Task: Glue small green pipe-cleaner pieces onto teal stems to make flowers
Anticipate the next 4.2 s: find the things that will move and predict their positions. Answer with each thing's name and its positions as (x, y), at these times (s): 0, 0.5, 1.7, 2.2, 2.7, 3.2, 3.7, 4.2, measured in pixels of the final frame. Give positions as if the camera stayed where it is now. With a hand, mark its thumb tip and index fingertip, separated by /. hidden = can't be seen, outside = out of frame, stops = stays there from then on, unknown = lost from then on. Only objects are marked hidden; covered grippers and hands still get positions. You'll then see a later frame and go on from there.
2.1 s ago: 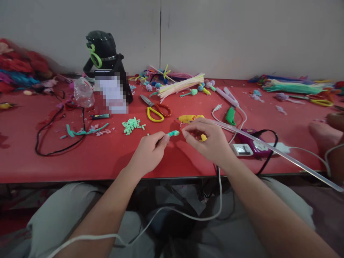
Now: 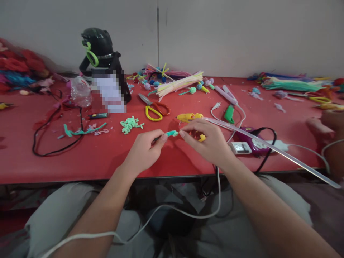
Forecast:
teal pipe-cleaner flower stem: (171, 133) (171, 134) (171, 136) (172, 135) (173, 134) (173, 136) (160, 129) (157, 133)
yellow hot glue gun: (192, 117) (192, 117) (192, 117) (192, 117) (192, 117) (192, 117) (192, 117) (181, 123)
left hand: (168, 136)/(163, 146) (169, 136)/(162, 148) (169, 137)/(163, 149) (171, 137)/(165, 148) (169, 136)/(166, 147) (170, 136)/(165, 150) (158, 133)/(157, 139) (150, 135)/(153, 142)
right hand: (181, 132)/(179, 134) (179, 131)/(180, 134) (184, 136)/(177, 137) (177, 136)/(175, 139) (179, 132)/(177, 139) (176, 136)/(175, 137) (188, 140)/(208, 148) (178, 129)/(182, 131)

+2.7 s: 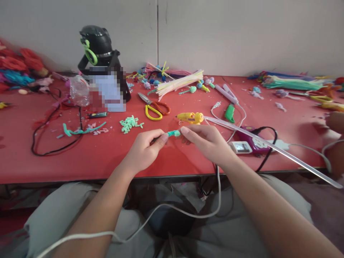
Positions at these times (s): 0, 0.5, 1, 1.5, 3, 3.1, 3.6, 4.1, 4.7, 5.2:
teal pipe-cleaner flower stem: (173, 133) (172, 136) (160, 128) (157, 132) (148, 132) (148, 132) (147, 131) (119, 118) (123, 114) (122, 111)
yellow hot glue gun: (192, 118) (192, 118) (192, 118) (181, 122) (176, 133) (177, 132) (177, 132) (191, 121) stops
left hand: (169, 135)/(166, 147) (170, 136)/(165, 150) (158, 132)/(157, 139) (150, 135)/(153, 142) (141, 135)/(145, 141) (141, 134)/(145, 141) (141, 133)/(143, 141) (119, 120)/(119, 129) (123, 118)/(120, 128) (122, 116)/(117, 126)
right hand: (179, 131)/(177, 139) (176, 136)/(175, 136) (188, 140)/(208, 147) (178, 129)/(182, 131) (174, 141)/(177, 145) (174, 141)/(177, 145) (174, 141)/(177, 144) (184, 128)/(184, 128) (152, 139)/(153, 142) (133, 132)/(129, 132)

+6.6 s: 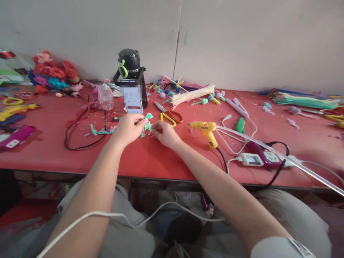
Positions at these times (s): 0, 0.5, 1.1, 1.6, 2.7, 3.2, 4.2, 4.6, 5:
teal pipe-cleaner flower stem: (148, 116) (147, 116) (171, 124) (182, 130) (186, 133) (189, 133) stops
small green pipe-cleaner piece: hidden (154, 130) (179, 135) (186, 135) (194, 134) (195, 133) (194, 132) (194, 132) hidden
left hand: (148, 120)/(143, 130) (147, 119)/(144, 130) (171, 127)/(169, 137) (184, 135)/(179, 142) (187, 138)/(183, 143) (186, 136)/(183, 144) (187, 138)/(185, 142) (187, 138)/(186, 142) (185, 137)/(185, 139)
right hand: (152, 131)/(152, 129) (151, 128)/(155, 133) (182, 131)/(181, 138) (187, 134)/(185, 139) (197, 133)/(197, 136) (199, 131)/(197, 135) (196, 130)/(195, 135) (196, 130)/(196, 135) (200, 130)/(199, 133)

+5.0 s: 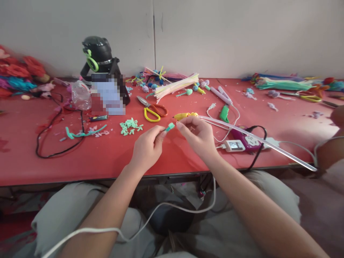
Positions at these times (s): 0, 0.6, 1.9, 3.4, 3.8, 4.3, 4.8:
teal pipe-cleaner flower stem: (169, 128) (166, 127) (155, 130) (155, 129) (160, 133) (161, 127) (170, 129)
yellow hot glue gun: (188, 115) (188, 115) (181, 130) (181, 130) (189, 123) stops
left hand: (165, 132)/(166, 134) (164, 131)/(164, 136) (151, 132)/(150, 139) (150, 131)/(150, 139) (156, 136)/(157, 144) (157, 130)/(160, 139) (165, 132)/(169, 140)
right hand: (178, 124)/(179, 127) (178, 128)/(184, 136) (173, 136)/(176, 141) (174, 136)/(173, 140) (180, 128)/(183, 127) (177, 155)/(184, 159) (127, 126)/(124, 125)

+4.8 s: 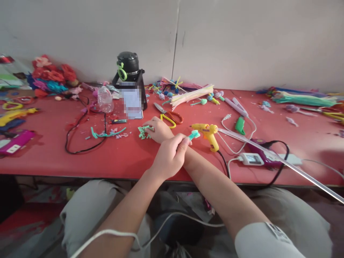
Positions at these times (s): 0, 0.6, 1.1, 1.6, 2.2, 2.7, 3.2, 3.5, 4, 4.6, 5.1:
teal pipe-cleaner flower stem: (193, 135) (194, 138) (193, 138) (172, 122) (176, 128) (178, 128) (182, 129) (184, 130) (187, 133) stops
small green pipe-cleaner piece: hidden hidden hidden hidden (182, 137) (183, 136) (186, 136) (192, 130) stops
left hand: (189, 138)/(190, 146) (189, 141)/(191, 149) (188, 140)/(190, 150) (168, 126)/(172, 133) (179, 133)/(175, 140) (185, 132)/(177, 142) (187, 132)/(180, 143) (185, 132)/(183, 141) (186, 136)/(184, 143) stops

